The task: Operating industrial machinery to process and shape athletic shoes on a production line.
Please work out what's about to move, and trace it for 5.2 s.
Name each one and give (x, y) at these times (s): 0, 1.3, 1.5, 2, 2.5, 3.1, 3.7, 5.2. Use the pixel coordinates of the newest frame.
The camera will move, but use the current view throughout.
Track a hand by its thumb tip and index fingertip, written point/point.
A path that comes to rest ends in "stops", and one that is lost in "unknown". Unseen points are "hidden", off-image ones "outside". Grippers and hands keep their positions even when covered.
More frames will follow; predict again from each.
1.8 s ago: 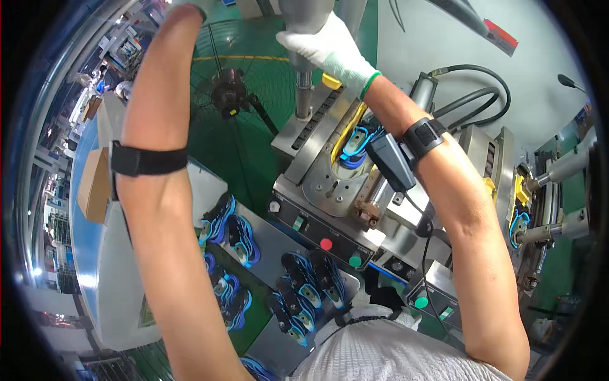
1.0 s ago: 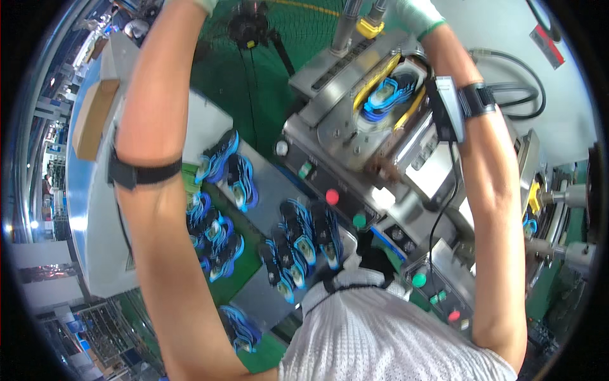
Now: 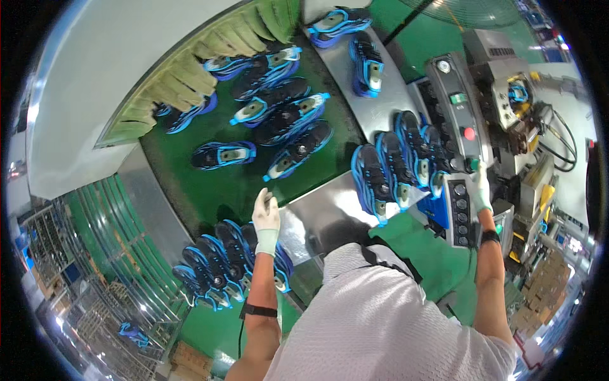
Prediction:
black and blue sneaker: (534, 220) (534, 220) (534, 220) (523, 209) (527, 228) (366, 226) (361, 200) (360, 214)
black and blue sneaker: (224, 154) (432, 189) (491, 246) (483, 297) (513, 282) (517, 209) (534, 223) (534, 223)
black and blue sneaker: (299, 150) (299, 150) (299, 150) (299, 150) (299, 150) (299, 150) (299, 150) (453, 176)
left hand: (273, 200)/(265, 189) (448, 219)/(454, 215) (508, 260)/(516, 256) (520, 214)/(525, 194) (526, 216)/(525, 210) (344, 250)/(325, 230) (360, 221)/(340, 198) (505, 153)/(496, 132)
right hand: (469, 177)/(479, 160) (427, 230)/(442, 209) (479, 251)/(479, 240) (479, 311)/(476, 300) (501, 289)/(501, 282) (514, 200)/(511, 204) (472, 215)/(491, 205) (503, 216)/(496, 203)

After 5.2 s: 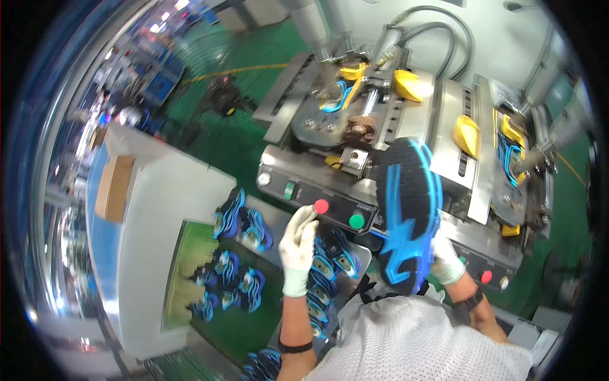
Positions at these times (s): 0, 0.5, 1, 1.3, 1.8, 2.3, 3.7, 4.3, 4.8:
black and blue sneaker: (338, 97) (338, 97) (338, 97) (338, 97) (338, 97) (338, 97) (354, 108) (303, 144) (261, 309)
black and blue sneaker: (407, 215) (455, 211) (432, 228) (431, 227) (430, 235) (419, 238) (443, 229) (367, 134) (367, 111)
left hand: (310, 225)/(305, 209) (323, 243)/(321, 230) (310, 258)/(308, 247) (311, 247)/(308, 234) (317, 237)/(315, 224) unknown
right hand: (421, 241)/(411, 233) (481, 240)/(463, 225) (458, 257)/(448, 241) (451, 262)/(446, 246) (443, 271)/(441, 238) (431, 270)/(426, 247) (446, 270)/(449, 241) (393, 146)/(385, 141) (363, 105)/(367, 108)

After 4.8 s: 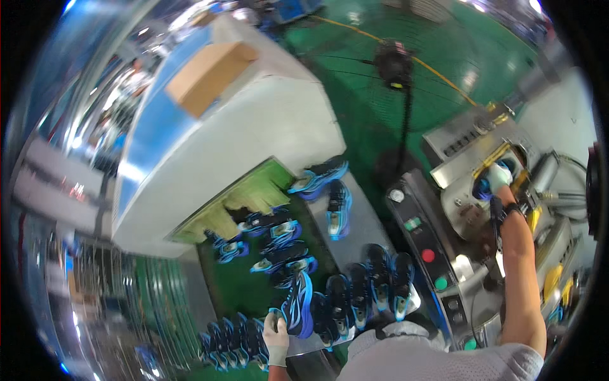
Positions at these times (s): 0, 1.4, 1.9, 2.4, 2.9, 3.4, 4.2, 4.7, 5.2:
black and blue sneaker: (298, 305) (309, 316) (290, 315) outside hidden hidden hidden hidden hidden
black and blue sneaker: (324, 318) (326, 313) (323, 330) outside outside hidden hidden hidden hidden
black and blue sneaker: (493, 181) (507, 170) stops
black and blue sneaker: (340, 305) (340, 305) (340, 305) (340, 305) (340, 305) (340, 305) (325, 291) (382, 360) hidden
black and blue sneaker: (360, 295) (360, 295) (360, 295) (360, 295) (360, 295) (360, 295) (354, 286) (405, 380) hidden
left hand: (281, 320)/(272, 313) (317, 336)/(301, 326) (283, 333)/(278, 327) outside unknown
right hand: (486, 168)/(486, 171) (325, 336)/(336, 313) (323, 336)/(341, 322) outside unknown

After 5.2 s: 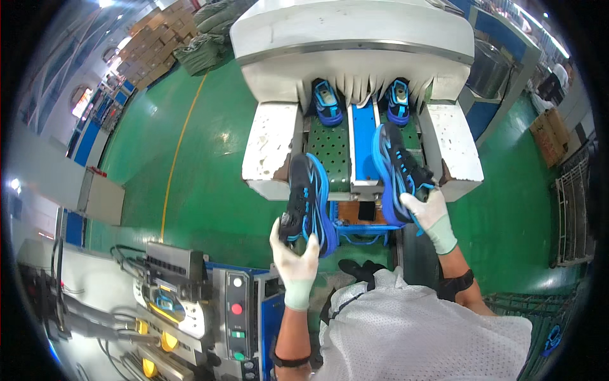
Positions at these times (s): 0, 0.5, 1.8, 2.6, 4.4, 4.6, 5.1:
black and blue sneaker: (309, 205) (323, 100) hidden (207, 237) hidden hidden hidden
black and blue sneaker: (400, 176) (396, 110) hidden (248, 265) hidden hidden hidden
black and blue sneaker: hidden hidden outside (214, 357) (150, 280) stops
left hand: (313, 237)/(282, 220) (341, 128)/(317, 113) outside (182, 357)/(167, 355) outside outside outside
right hand: (400, 200)/(406, 178) (395, 108)/(413, 95) (304, 317)/(292, 307) (228, 351)/(226, 339) (237, 322)/(212, 328) (241, 320)/(213, 324) (285, 372)/(267, 368)

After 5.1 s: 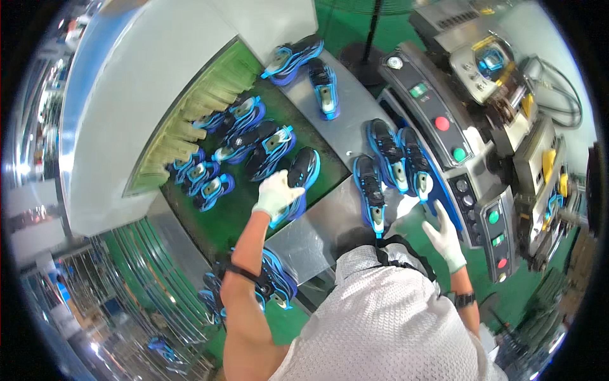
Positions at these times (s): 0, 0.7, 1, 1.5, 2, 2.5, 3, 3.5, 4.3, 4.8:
black and blue sneaker: (369, 193) (369, 193) (369, 193) (369, 193) (369, 193) (369, 193) (369, 193) (365, 196) outside outside
black and blue sneaker: (489, 61) (489, 61) (477, 54) (485, 45) (318, 199) (327, 211) (330, 212) (319, 206) (460, 353) (460, 372)
black and blue sneaker: (296, 184) (480, 179) (502, 222) (517, 174) (471, 67) (479, 63) (494, 44) stops
left hand: (303, 191)/(286, 179) (494, 80)/(486, 61) (478, 63)/(471, 37) (483, 47)/(470, 18) (316, 207)/(288, 203) (339, 223)/(312, 223) (347, 230)/(322, 220) (321, 223)/(306, 213) (452, 352)/(467, 343) (453, 376)/(465, 371)
right hand: (424, 225)/(437, 203) (513, 212)/(500, 188) (521, 257)/(516, 226) (531, 199)/(524, 180) (470, 57)/(472, 59) (480, 49)/(480, 52) (430, 165)/(441, 135) (375, 199)/(389, 180) (424, 380)/outside outside

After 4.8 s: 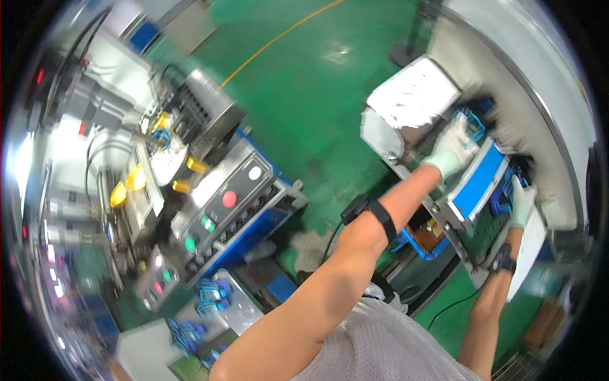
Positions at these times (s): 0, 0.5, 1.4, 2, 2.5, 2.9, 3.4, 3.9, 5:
black and blue sneaker: (510, 186) (360, 326) (360, 326) (360, 326) hidden hidden hidden hidden hidden
black and blue sneaker: (468, 124) hidden hidden (477, 115) (477, 115) (477, 115) (477, 115) (477, 115) hidden
black and blue sneaker: (162, 139) (162, 139) (162, 139) (162, 139) (162, 139) (162, 139) (162, 139) (194, 143) (237, 342)
black and blue sneaker: outside outside outside (208, 292) (232, 189) (229, 189) (219, 187) (240, 184) (195, 140)
left hand: (473, 145)/(463, 117) (241, 329)/(244, 331) outside (175, 292)/(158, 282) (169, 209)/(159, 198) (159, 190)/(150, 180) (182, 155)/(169, 158) (197, 143)/(185, 141) (249, 348)/(249, 350)
right hand: (517, 176)/(530, 175) (310, 251)/(300, 232) (247, 329)/(236, 319) (213, 289)/(222, 277) (267, 197)/(261, 182) (268, 196)/(256, 190) (255, 204)/(257, 190) (267, 214)/(280, 200) (195, 140)/(205, 124)

